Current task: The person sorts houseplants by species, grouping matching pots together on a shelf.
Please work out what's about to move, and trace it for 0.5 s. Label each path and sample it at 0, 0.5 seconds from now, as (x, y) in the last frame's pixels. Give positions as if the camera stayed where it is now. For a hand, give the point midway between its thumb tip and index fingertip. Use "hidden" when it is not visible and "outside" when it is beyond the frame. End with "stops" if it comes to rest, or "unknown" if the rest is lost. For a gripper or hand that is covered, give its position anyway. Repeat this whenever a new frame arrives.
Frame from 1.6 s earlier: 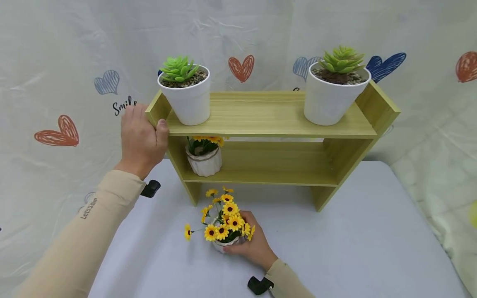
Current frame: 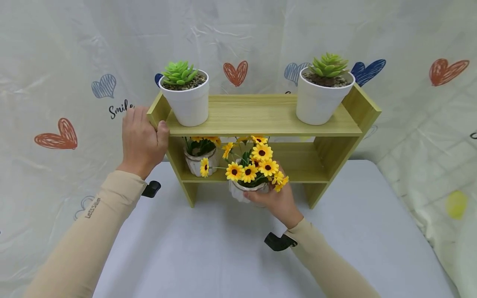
yellow daisies in white ribbed pot: (250, 175) (256, 165)
right hand: (258, 177) (265, 162)

